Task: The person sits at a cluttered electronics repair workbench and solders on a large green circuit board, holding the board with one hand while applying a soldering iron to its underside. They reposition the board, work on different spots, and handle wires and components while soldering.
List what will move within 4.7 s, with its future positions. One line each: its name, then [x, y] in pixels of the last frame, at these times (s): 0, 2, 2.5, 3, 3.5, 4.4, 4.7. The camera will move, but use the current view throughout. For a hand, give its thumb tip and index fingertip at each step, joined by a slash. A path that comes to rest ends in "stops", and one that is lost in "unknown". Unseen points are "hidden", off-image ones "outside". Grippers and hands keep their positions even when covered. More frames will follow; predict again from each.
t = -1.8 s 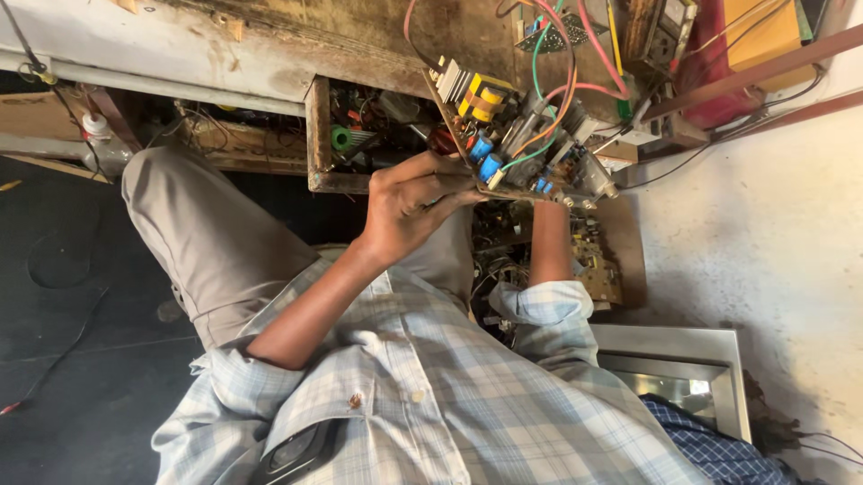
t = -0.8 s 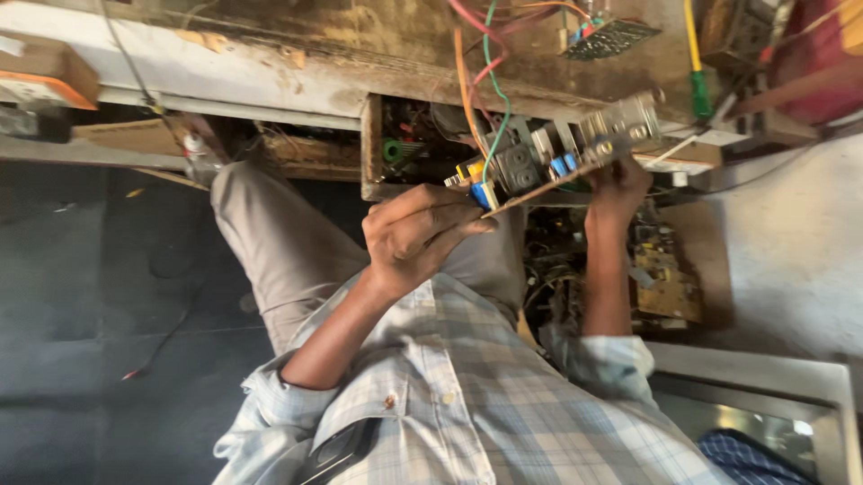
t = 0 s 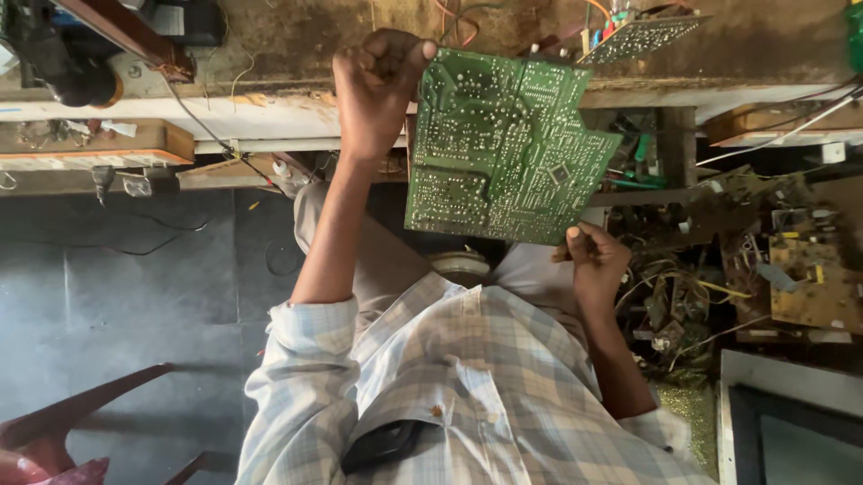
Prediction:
large green circuit board: [502, 148] [509, 124] stops
left hand: [431, 41]/[428, 50] [362, 169]/[350, 167] [386, 177]/[369, 171] [384, 224]/[383, 221] [486, 277]/[498, 254] [500, 289]/[506, 271] [517, 267]/[523, 245]

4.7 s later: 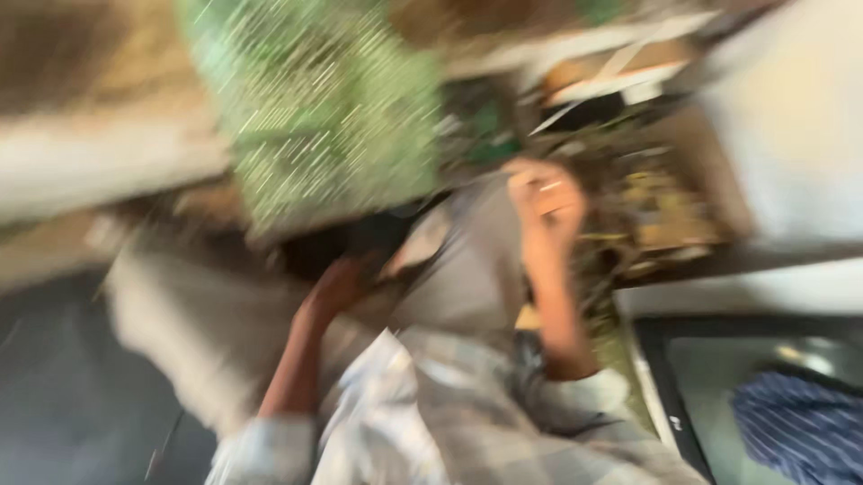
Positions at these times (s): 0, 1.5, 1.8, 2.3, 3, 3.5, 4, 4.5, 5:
thin black cable: hidden outside [488, 230] [376, 248] [355, 272] [361, 317] [329, 306] [343, 364] [372, 263]
right hand: [520, 187]/[525, 178] outside [545, 213]/[547, 193] [417, 229]/[417, 216] [387, 258]/[391, 245] [377, 310]/[355, 296] [423, 295]/[390, 286] [507, 233]/[483, 232] [576, 210]/[553, 196]

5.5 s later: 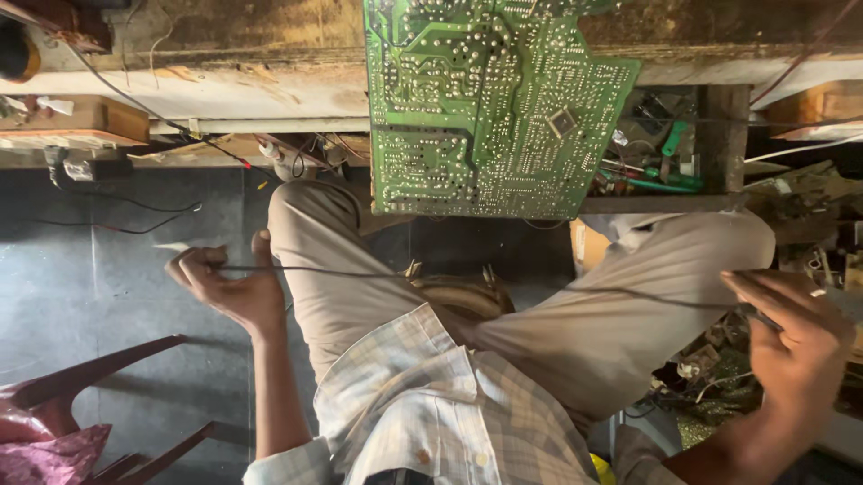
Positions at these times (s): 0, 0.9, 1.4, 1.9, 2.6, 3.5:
thin black cable: [485, 284] [445, 304] [468, 289] [465, 281] [467, 277] [457, 286]
left hand: [241, 237]/[230, 258] [457, 363]/[446, 360] [464, 301]/[464, 299] [462, 287]/[463, 279] [462, 282]/[460, 276] [431, 308]/[438, 286]
right hand: [754, 304]/[730, 275] [456, 298]/[442, 268] [464, 304]/[475, 255] [471, 300]/[476, 265] [482, 278]/[483, 272] [486, 282]/[482, 272]

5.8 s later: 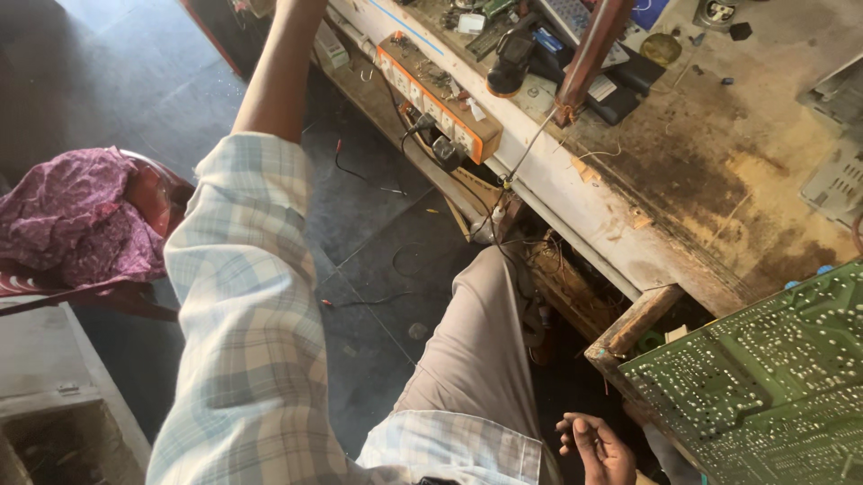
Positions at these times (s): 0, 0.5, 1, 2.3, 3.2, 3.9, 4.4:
thin black cable: hidden hidden hidden [569, 450] [506, 372] [497, 357] [494, 352]
right hand: [573, 410]/[557, 400] [574, 415]/[560, 408] [575, 427]/[563, 417] outside outside outside outside

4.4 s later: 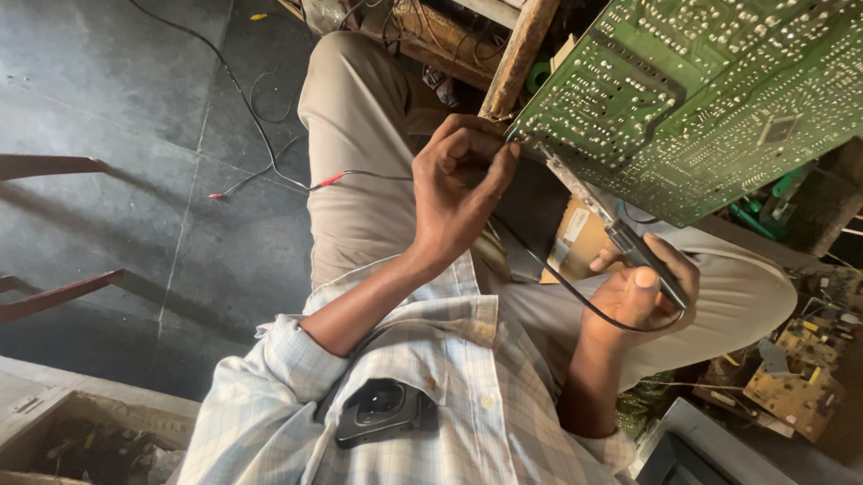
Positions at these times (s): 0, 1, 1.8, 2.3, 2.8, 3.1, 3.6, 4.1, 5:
black-handled soldering iron: [618, 232] [606, 227] [608, 226] [608, 230] [602, 233] [599, 233] [587, 236] [573, 239] [618, 221]
right hand: [645, 274]/[654, 241] [625, 260]/[643, 235] [623, 260]/[643, 233] [621, 263]/[640, 236] [606, 253]/[635, 234] [599, 257]/[630, 236] [589, 257]/[615, 241] [570, 259]/[600, 246] [627, 252]/[638, 231]

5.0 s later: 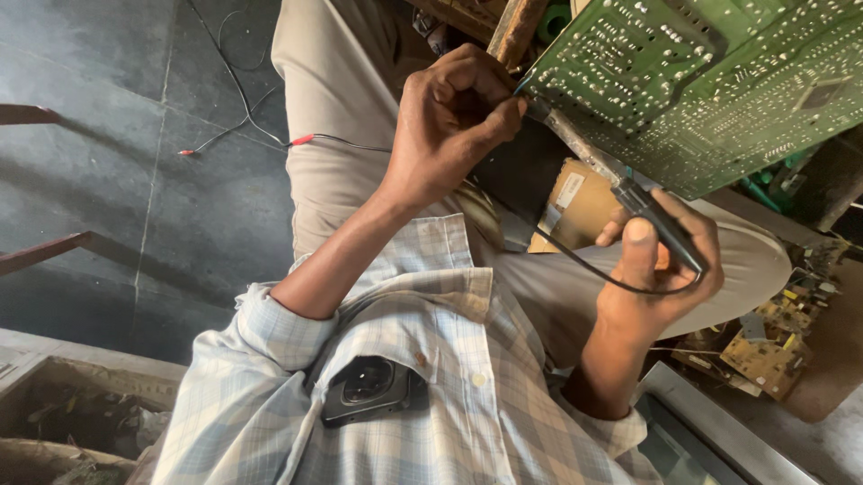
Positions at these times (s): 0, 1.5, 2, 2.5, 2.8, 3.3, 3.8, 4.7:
black-handled soldering iron: [630, 193] [608, 210] [626, 210] [627, 202] [603, 124] [632, 206] [632, 208] [649, 181]
left hand: [518, 106]/[496, 117] [520, 93]/[502, 114] [517, 95]/[506, 108] [507, 105]/[505, 100] [523, 83]/[510, 66] [521, 105]/[510, 96] [524, 98]/[514, 96] [538, 92]/[521, 106]
right hand: [639, 228]/[650, 205] [608, 235]/[646, 215] [625, 241]/[659, 216] [635, 225]/[662, 202] [628, 163]/[654, 138] [636, 238]/[665, 209] [631, 246]/[665, 214] [657, 217]/[681, 188]

